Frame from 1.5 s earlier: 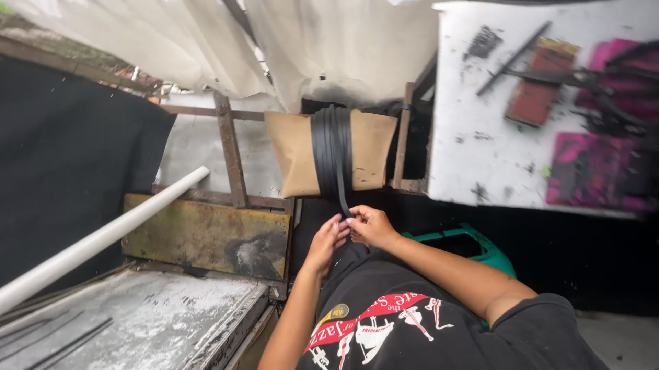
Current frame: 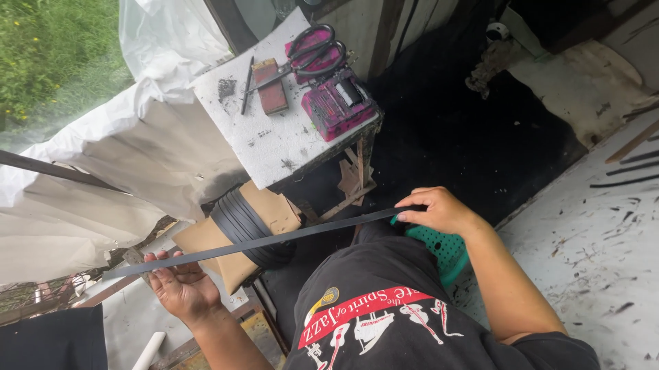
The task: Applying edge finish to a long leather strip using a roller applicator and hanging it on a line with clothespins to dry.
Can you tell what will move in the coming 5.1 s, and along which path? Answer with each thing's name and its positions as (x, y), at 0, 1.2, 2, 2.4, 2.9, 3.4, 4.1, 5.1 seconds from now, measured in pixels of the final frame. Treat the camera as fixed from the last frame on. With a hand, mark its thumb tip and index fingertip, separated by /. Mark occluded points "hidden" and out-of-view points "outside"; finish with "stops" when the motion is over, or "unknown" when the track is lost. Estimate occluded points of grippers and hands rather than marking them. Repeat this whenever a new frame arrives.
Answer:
long black leather strip: (299, 233) (346, 158) (361, 206) (419, 149) (408, 124) (401, 125) (408, 119) (339, 168)
large black-handled scissors: (291, 66) (291, 66) (291, 66) (291, 66) (291, 66) (291, 66) (291, 66) (300, 54)
left hand: (157, 267)/(149, 258) (246, 237)/(246, 222) outside (418, 154)/(409, 140) (391, 151)/(394, 145) (386, 156)/(386, 146) (405, 142)/(403, 130) (350, 174)/(327, 167)
right hand: (400, 218)/(395, 208) (470, 105)/(457, 104) (467, 100)/(455, 101) (424, 144)/(419, 145) (451, 61)/(438, 52) (435, 45)/(430, 45) (408, 73)/(388, 66) (331, 44)/(317, 37)

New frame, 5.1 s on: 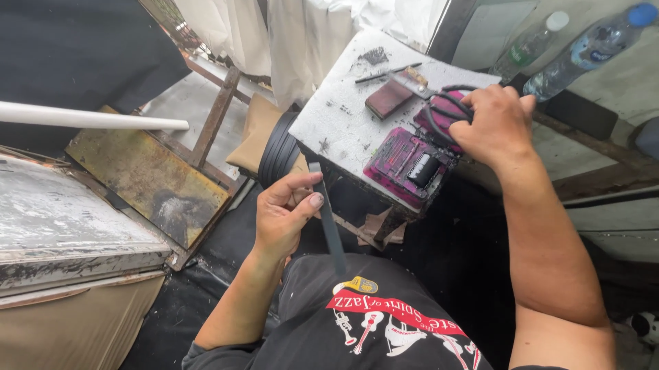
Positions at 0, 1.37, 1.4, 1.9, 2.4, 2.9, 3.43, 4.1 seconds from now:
long black leather strip: (319, 185) (338, 163) (337, 163) (328, 167) (332, 170) (335, 170) (328, 173) (328, 182)
large black-handled scissors: (435, 100) (411, 248) (410, 248) (405, 248) (403, 248) (404, 248) (398, 249) (393, 249)
left hand: (317, 198)/(315, 173) (358, 217)/(339, 186) (358, 217)/(339, 186) (352, 219)/(331, 191) (354, 225)/(336, 197) (357, 223)/(338, 195) (345, 217)/(334, 201) (333, 213)/(332, 207)
right hand: (461, 125)/(463, 107) (394, 288)/(435, 257) (393, 288)/(435, 258) (390, 283)/(432, 259) (387, 289)/(433, 262) (387, 287)/(432, 263) (388, 285)/(414, 250) (394, 272)/(412, 257)

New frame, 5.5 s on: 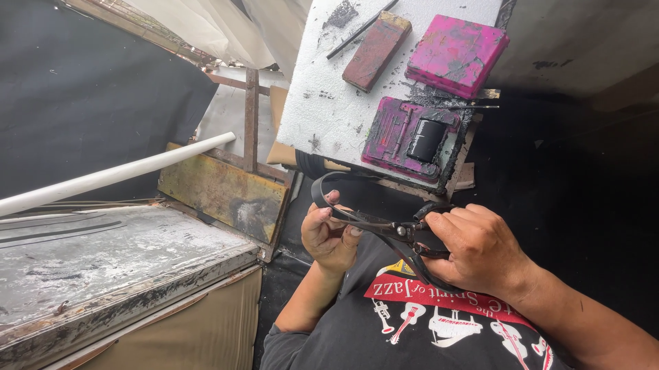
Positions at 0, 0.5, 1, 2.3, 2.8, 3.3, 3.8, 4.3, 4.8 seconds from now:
long black leather strip: (317, 188) (320, 189) (306, 183) (302, 187) (305, 191) (308, 193) (320, 194) (304, 186) (291, 196)
large black-handled scissors: (410, 232) (409, 230) (405, 230) (406, 232) (418, 227) (442, 253) (509, 252) (495, 266) (475, 231)
left hand: (353, 226)/(326, 215) (336, 221)/(336, 216) (345, 225)/(314, 209) (339, 222)/(311, 211) (346, 228)/(316, 214) (301, 198)/(271, 181) (285, 189)/(252, 176) (294, 194)/(278, 186) (317, 224)/(272, 185)
right hand: (416, 248)/(432, 233) (417, 246)/(434, 237) (412, 246)/(431, 230) (416, 247)/(435, 240) (404, 249)/(414, 238) (437, 271)/(455, 270) (502, 275)/(496, 260) (484, 281)/(484, 278) (459, 243)/(461, 230)

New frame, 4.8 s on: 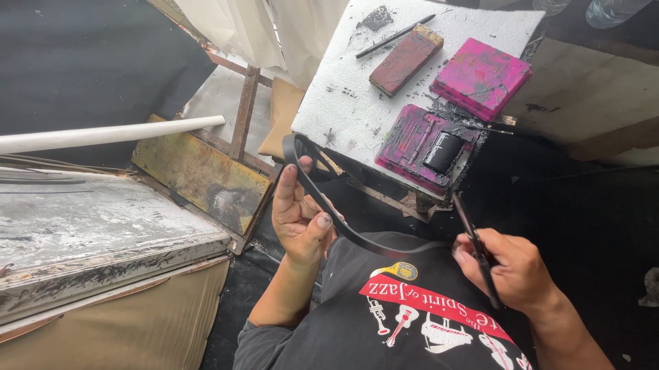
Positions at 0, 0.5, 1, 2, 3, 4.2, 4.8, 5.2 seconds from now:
long black leather strip: (306, 183) (305, 195) (295, 200) (304, 199) (313, 201) (329, 192) (352, 198) (342, 202)
large black-handled scissors: (476, 245) (412, 219) (406, 245) (403, 243) (403, 242) (470, 267) (498, 261) (486, 256)
left hand: (327, 215)/(288, 169) (338, 256)/(290, 187) (340, 231)/(283, 199) (353, 234)/(292, 195) (358, 238)/(301, 196) (301, 186)/(259, 158) (292, 187)/(246, 160) (306, 197)/(262, 174)
right hand: (458, 254)/(462, 243) (402, 227)/(417, 214) (411, 248)/(431, 243) (410, 255)/(422, 244) (408, 252)/(424, 247) (460, 284)/(458, 273) (494, 288)/(495, 276) (488, 279)/(490, 270)

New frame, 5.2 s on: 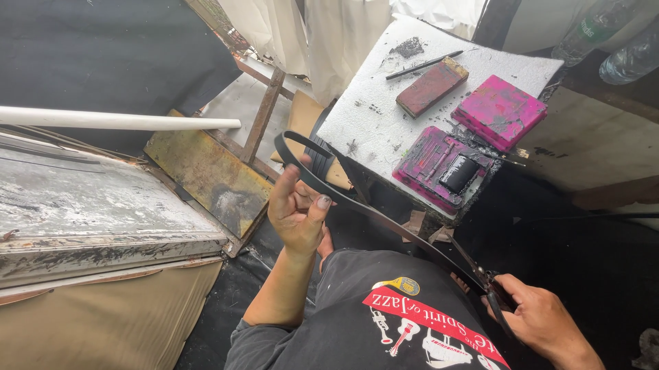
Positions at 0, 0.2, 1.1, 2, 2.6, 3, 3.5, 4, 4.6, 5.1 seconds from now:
long black leather strip: (360, 207) (352, 214) (338, 219) (343, 222) (346, 224) (348, 224) (376, 230) (379, 217) (386, 234) (376, 239)
large black-handled scissors: (487, 283) (479, 283) (418, 260) (418, 260) (416, 258) (414, 255) (435, 266) (476, 274) (475, 276) (470, 268)
left hand: (326, 197)/(291, 169) (335, 210)/(312, 188) (352, 235)/(328, 217) (352, 236)/(330, 220) (360, 239)/(341, 222) (359, 240)/(341, 224) (364, 225)/(346, 197) (324, 184)/(298, 159) (333, 205)/(288, 171) (344, 224)/(310, 198)
right hand: (487, 305)/(490, 297) (484, 304)/(484, 290) (425, 263)/(443, 265) (424, 267)/(437, 268) (423, 262)/(433, 260) (424, 259)/(432, 261) (417, 278)/(421, 264) (469, 295)/(468, 281) (465, 295)/(477, 278) (465, 288)/(478, 271)

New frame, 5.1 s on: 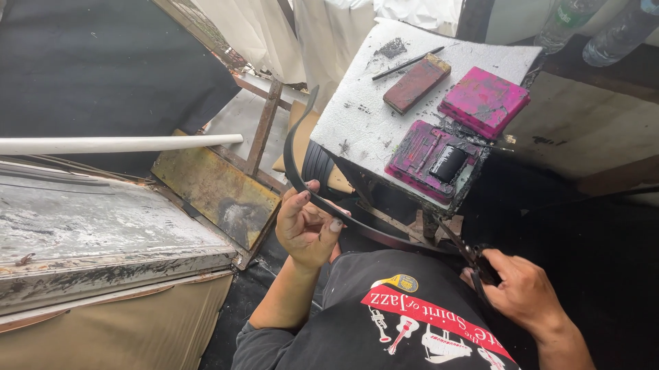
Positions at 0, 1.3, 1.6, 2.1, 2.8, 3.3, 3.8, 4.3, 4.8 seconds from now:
long black leather strip: (371, 232) (347, 230) (343, 230) (344, 230) (347, 229) (349, 227) (355, 230) (376, 231) (379, 229)
large black-handled scissors: (472, 259) (412, 253) (410, 253) (411, 253) (409, 249) (406, 245) (404, 239) (416, 247) (412, 243)
left hand: (339, 220)/(303, 196) (340, 232)/(314, 218) (340, 231)/(312, 218) (344, 233)/(318, 218) (351, 237)/(329, 221) (355, 238)/(332, 223) (356, 236)/(334, 218) (354, 222)/(323, 192) (344, 214)/(311, 183)
right hand: (468, 279)/(480, 261) (400, 297)/(438, 259) (401, 276)/(423, 248) (408, 266)/(428, 254) (407, 263)/(425, 249) (399, 260)/(419, 240) (403, 250)/(414, 239) (401, 258)/(404, 248) (407, 259)/(415, 251)

